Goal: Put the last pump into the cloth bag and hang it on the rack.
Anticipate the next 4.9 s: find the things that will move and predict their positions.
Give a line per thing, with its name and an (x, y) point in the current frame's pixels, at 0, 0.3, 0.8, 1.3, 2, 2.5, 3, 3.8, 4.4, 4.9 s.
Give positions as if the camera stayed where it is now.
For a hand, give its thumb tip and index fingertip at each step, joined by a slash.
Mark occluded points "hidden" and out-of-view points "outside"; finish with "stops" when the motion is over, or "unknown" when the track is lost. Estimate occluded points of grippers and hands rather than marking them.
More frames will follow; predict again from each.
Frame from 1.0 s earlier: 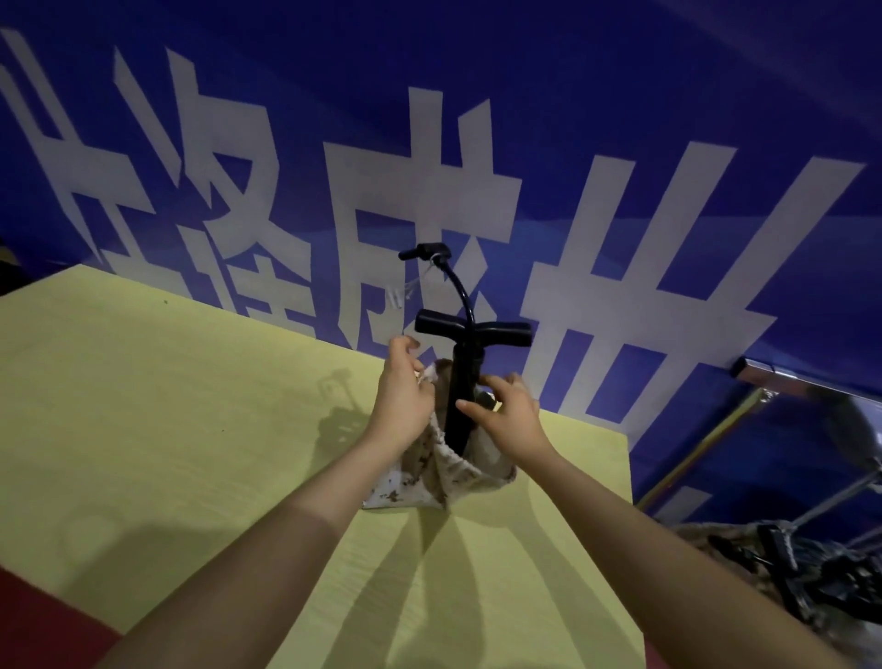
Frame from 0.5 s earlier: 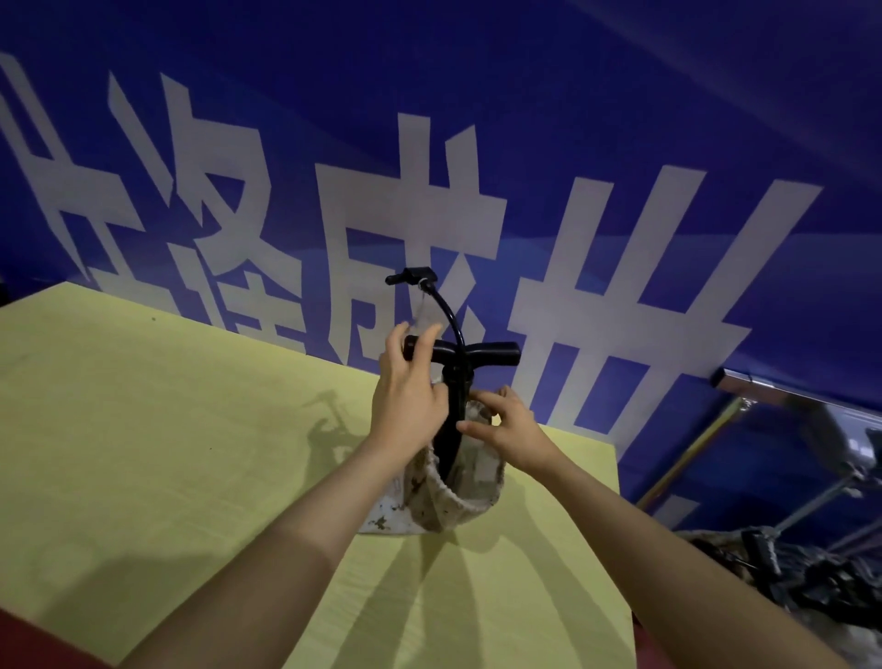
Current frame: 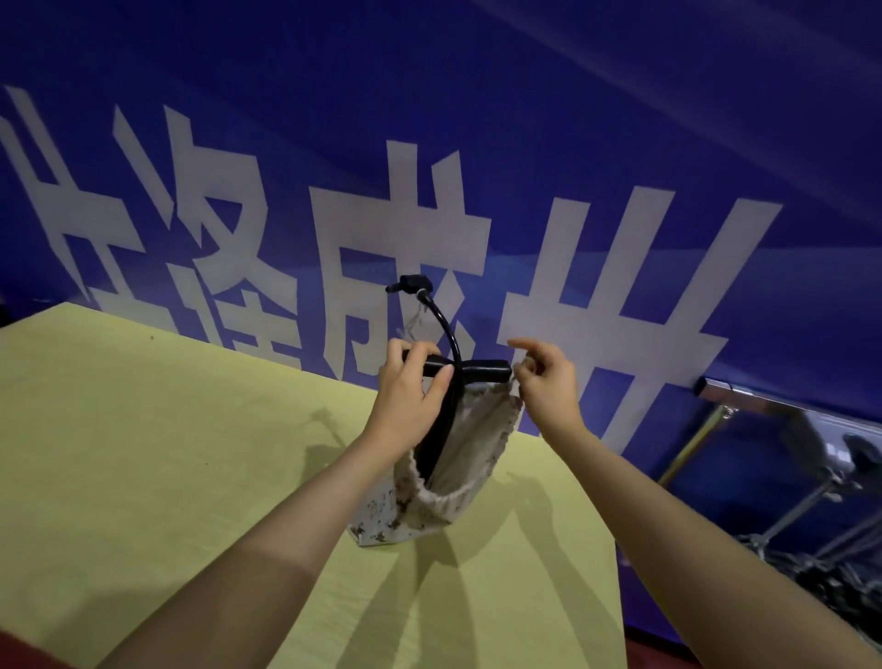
black hand pump: (448, 393) (445, 395) (444, 397) (441, 445) (552, 490) (771, 653) outside outside outside outside
patterned white drawstring cloth bag: (438, 483) (436, 464) (464, 438) (509, 423) (609, 484) outside outside outside outside outside
left hand: (449, 367)/(440, 360) (438, 359)/(433, 367) (456, 335)/(430, 317) (507, 329)/(491, 338) (603, 394)/(570, 424) (788, 487)/(735, 510) (780, 620)/(792, 582) outside outside outside
right hand: (523, 363)/(510, 342) (522, 335)/(497, 305) (499, 265)/(504, 305) (485, 258)/(494, 297) (662, 281)/(657, 335) outside outside outside outside outside

